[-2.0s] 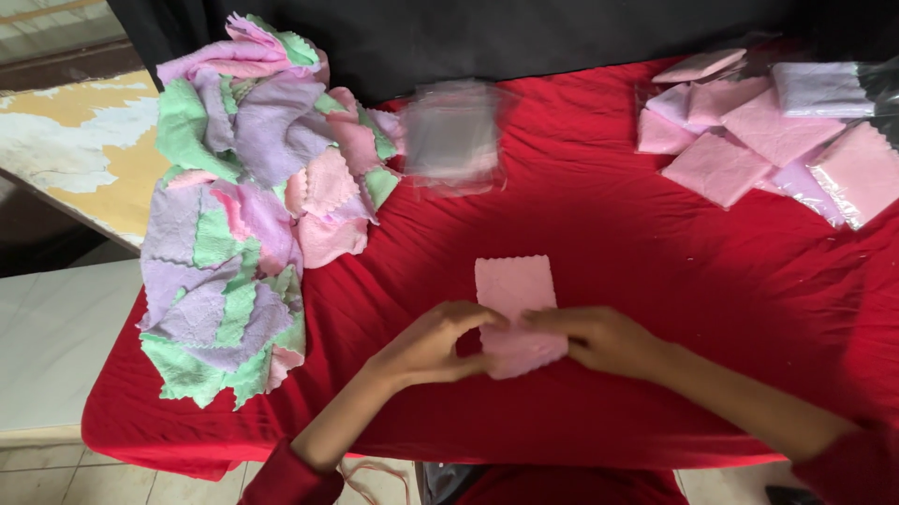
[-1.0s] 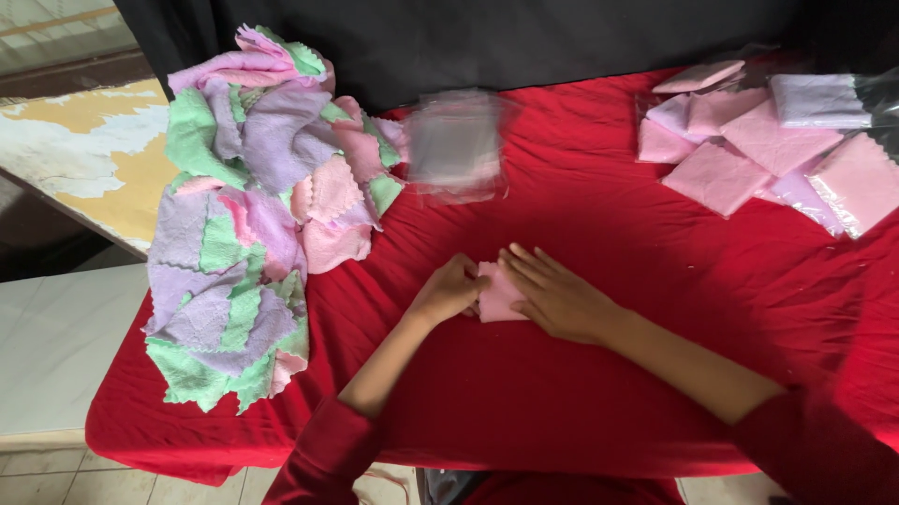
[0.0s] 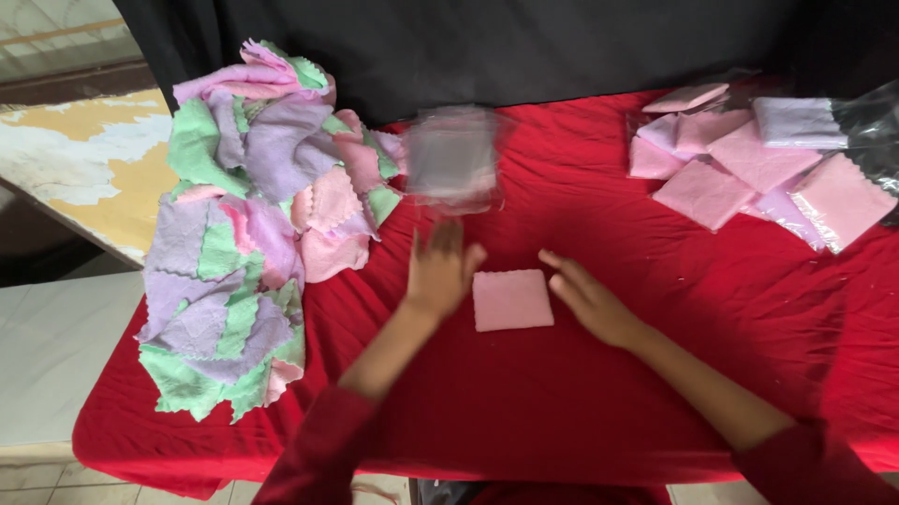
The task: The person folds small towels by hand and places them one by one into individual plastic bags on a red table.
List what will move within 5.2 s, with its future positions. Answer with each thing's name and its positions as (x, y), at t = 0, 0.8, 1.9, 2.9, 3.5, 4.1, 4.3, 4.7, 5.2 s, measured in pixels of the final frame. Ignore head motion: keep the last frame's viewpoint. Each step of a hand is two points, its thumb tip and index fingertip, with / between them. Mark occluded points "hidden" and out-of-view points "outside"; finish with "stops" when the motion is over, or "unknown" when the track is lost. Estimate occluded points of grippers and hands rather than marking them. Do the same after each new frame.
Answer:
pink towel: (513, 300) (513, 300) (513, 300) (597, 150) (539, 242) (551, 236) (539, 249) (550, 246) (531, 271)
clear plastic bag: hidden (484, 201) (461, 266) (525, 299) (537, 351) (533, 339) (526, 342) (524, 335) (516, 345)
left hand: (485, 249)/(461, 222) (482, 234)/(490, 225) (432, 240)/(456, 223) (519, 289)/(540, 276) (527, 284)/(546, 271) (530, 309)/(526, 260) (528, 311)/(513, 253) (525, 308)/(502, 245) (521, 297)/(509, 251)
right hand: (553, 279)/(542, 255) (568, 219)/(551, 230) (533, 243)/(521, 238) (612, 161)/(640, 95) (553, 251)/(553, 183) (564, 246)/(588, 194) (549, 259)/(575, 207) (561, 254)/(591, 205) (541, 280)/(548, 222)

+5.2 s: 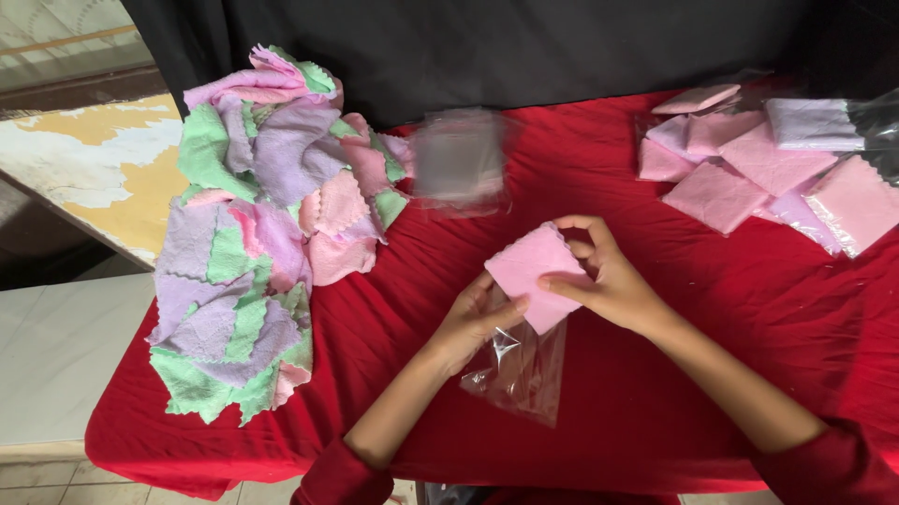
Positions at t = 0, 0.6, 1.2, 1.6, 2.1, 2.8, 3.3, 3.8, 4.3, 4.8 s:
pink towel: (538, 276) (541, 283) (542, 292) (543, 287) (538, 290) (533, 338) (522, 315) (523, 273) (528, 283) (533, 287)
clear plastic bag: (523, 351) (518, 342) (521, 336) (533, 323) (530, 303) (534, 320) (522, 289) (519, 245) (526, 252) (525, 268)
left hand: (528, 303)/(516, 255) (526, 307)/(520, 250) (522, 303)/(518, 254) (538, 308)/(540, 296) (544, 298)/(543, 287) (562, 301)/(567, 274) (520, 271)/(531, 254) (495, 250)/(487, 242) (502, 245)/(485, 256) (513, 267)/(453, 233)
right hand: (548, 285)/(555, 227) (529, 284)/(535, 221) (537, 284)/(519, 232) (546, 274)/(546, 257) (553, 281)/(561, 263) (550, 324)/(552, 315) (554, 256)/(552, 203) (545, 247)/(552, 248) (561, 246)/(567, 248) (562, 254)/(577, 234)

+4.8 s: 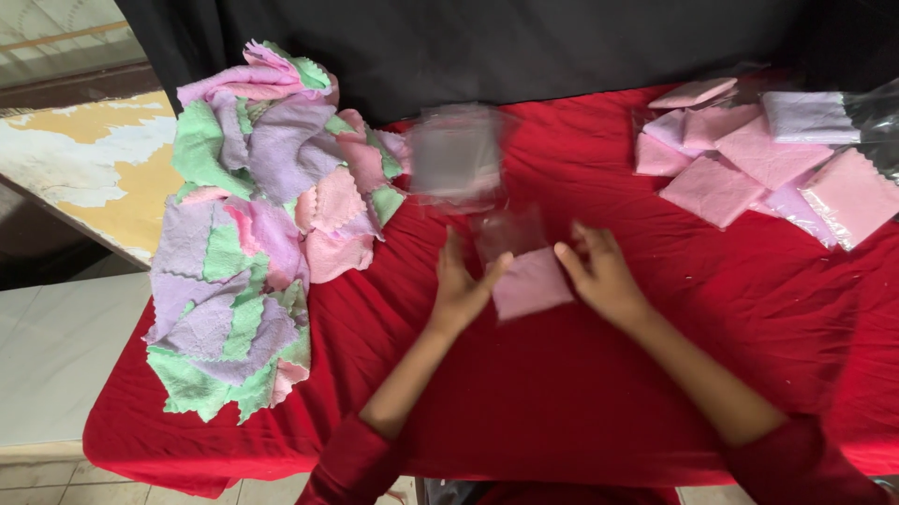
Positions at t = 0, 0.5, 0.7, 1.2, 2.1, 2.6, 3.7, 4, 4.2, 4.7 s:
pink towel: (531, 283) (529, 288) (532, 286) (588, 202) (731, 104) stops
clear plastic bag: (523, 264) (518, 257) (522, 255) (597, 197) (749, 102) stops
green and lavender towel: (221, 328) (221, 328) (221, 328) (221, 328) (223, 323) (227, 301) (568, 236) (547, 209) (533, 212) (537, 305)
left hand: (511, 263)/(450, 229) (556, 312)/(517, 259) (532, 277)/(508, 253) (477, 253)/(478, 237) (247, 311)/(203, 309) (222, 313)/(208, 301) (513, 308)/(511, 299) (448, 227)/(442, 221) (440, 255)/(440, 252) (483, 308)/(480, 303)
right hand: (559, 250)/(574, 229) (523, 295)/(524, 253) (537, 284)/(527, 251) (614, 186)/(624, 174) (604, 240)/(599, 230) (592, 246)/(586, 233) (564, 135)/(552, 139) (631, 127)/(629, 134) (642, 182)/(622, 172) (581, 287)/(551, 274)

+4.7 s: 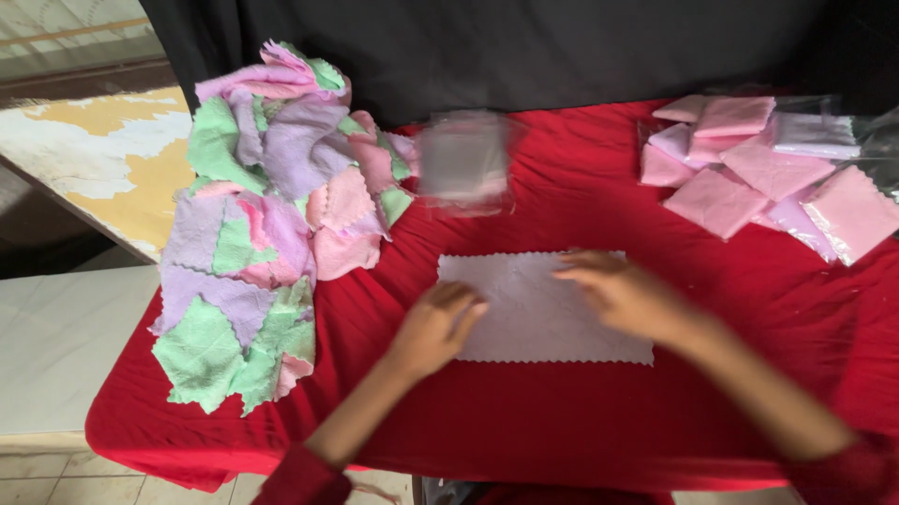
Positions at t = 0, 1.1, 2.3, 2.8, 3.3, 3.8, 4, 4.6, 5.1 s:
green and lavender towel: (542, 307) (541, 307) (557, 305) (565, 306) (534, 296) (530, 305) stops
left hand: (489, 308)/(486, 303) (437, 326)/(427, 312) (549, 312)/(523, 266) (559, 333)/(553, 274) (511, 272)/(500, 286) (503, 281)/(506, 246) (511, 293)/(509, 258) (534, 318)/(518, 266) (512, 350)/(509, 347)
right hand: (586, 291)/(557, 277) (633, 276)/(637, 241) (567, 304)/(559, 280) (633, 343)/(655, 352) (537, 338)/(518, 352) (513, 280)/(509, 256) (510, 291)/(518, 256) (549, 377)/(551, 301) (570, 376)/(546, 325)

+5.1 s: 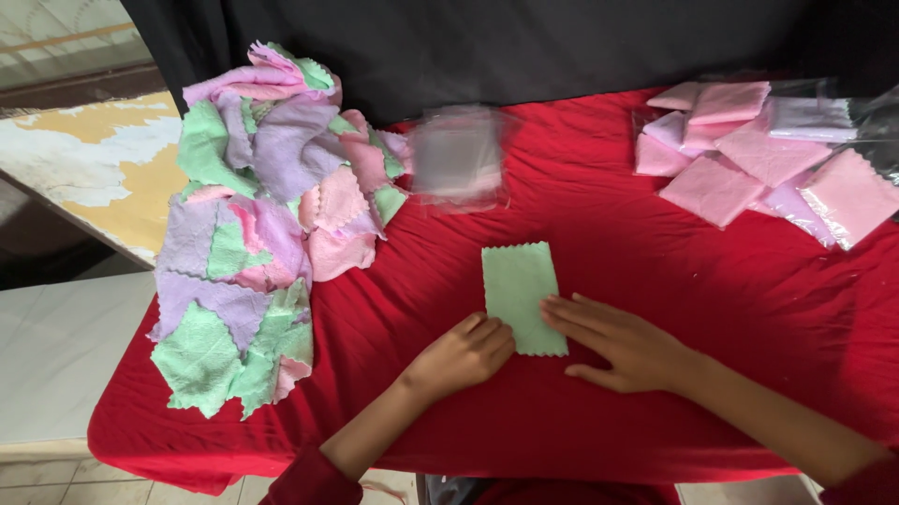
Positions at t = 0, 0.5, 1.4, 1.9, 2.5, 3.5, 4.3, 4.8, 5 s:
clear plastic bag: hidden hidden hidden hidden (456, 158) (547, 231) (479, 236) (488, 267) (499, 273)
left hand: (507, 344)/(504, 342) (495, 333)/(502, 329) (496, 287)/(485, 286) (533, 310)/(515, 266) (450, 219)/(449, 183) (557, 281)/(549, 278) (500, 248)/(460, 210) (481, 250)/(499, 244) (499, 255)/(516, 250)
right hand: (566, 369)/(540, 319) (546, 334)/(540, 330) (517, 312)/(508, 272) (520, 311)/(506, 270) (554, 281)/(540, 251) (570, 208)/(566, 205) (525, 230)/(488, 237) (515, 293)/(522, 270) (514, 293)/(497, 274)

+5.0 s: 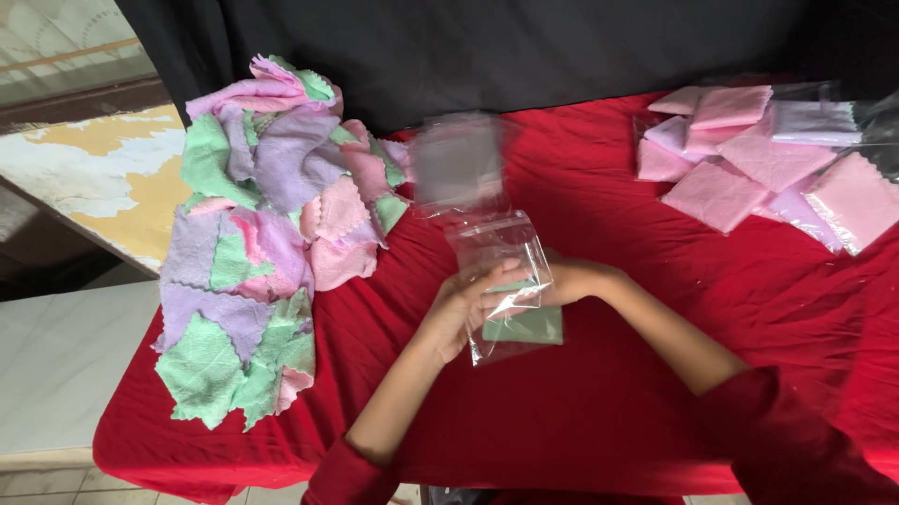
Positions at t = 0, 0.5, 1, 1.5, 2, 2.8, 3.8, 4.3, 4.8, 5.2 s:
green and lavender towel: (524, 317) (534, 315) (571, 214) (533, 233) (537, 256) (556, 265) (565, 289) (557, 301) stops
clear plastic bag: (503, 286) (524, 308) (531, 316) (537, 323) (534, 326) (530, 328) (537, 344) (534, 343) (536, 328) (537, 315)
left hand: (503, 268)/(519, 262) (521, 285)/(543, 289) (531, 294)/(554, 298) (538, 296)/(558, 300) (518, 282)/(542, 291) (503, 271)/(536, 265) (516, 283)/(540, 268) (538, 309)/(538, 275) (546, 300)/(547, 265) (542, 299)/(541, 249)
right hand: (518, 305)/(501, 285) (533, 310)/(510, 269) (574, 221)/(577, 198) (538, 231)/(549, 194) (548, 260)/(553, 210) (555, 274)/(545, 211) (548, 299)/(516, 232) (538, 298)/(510, 247) (544, 276)/(545, 267) (550, 285)/(563, 272)

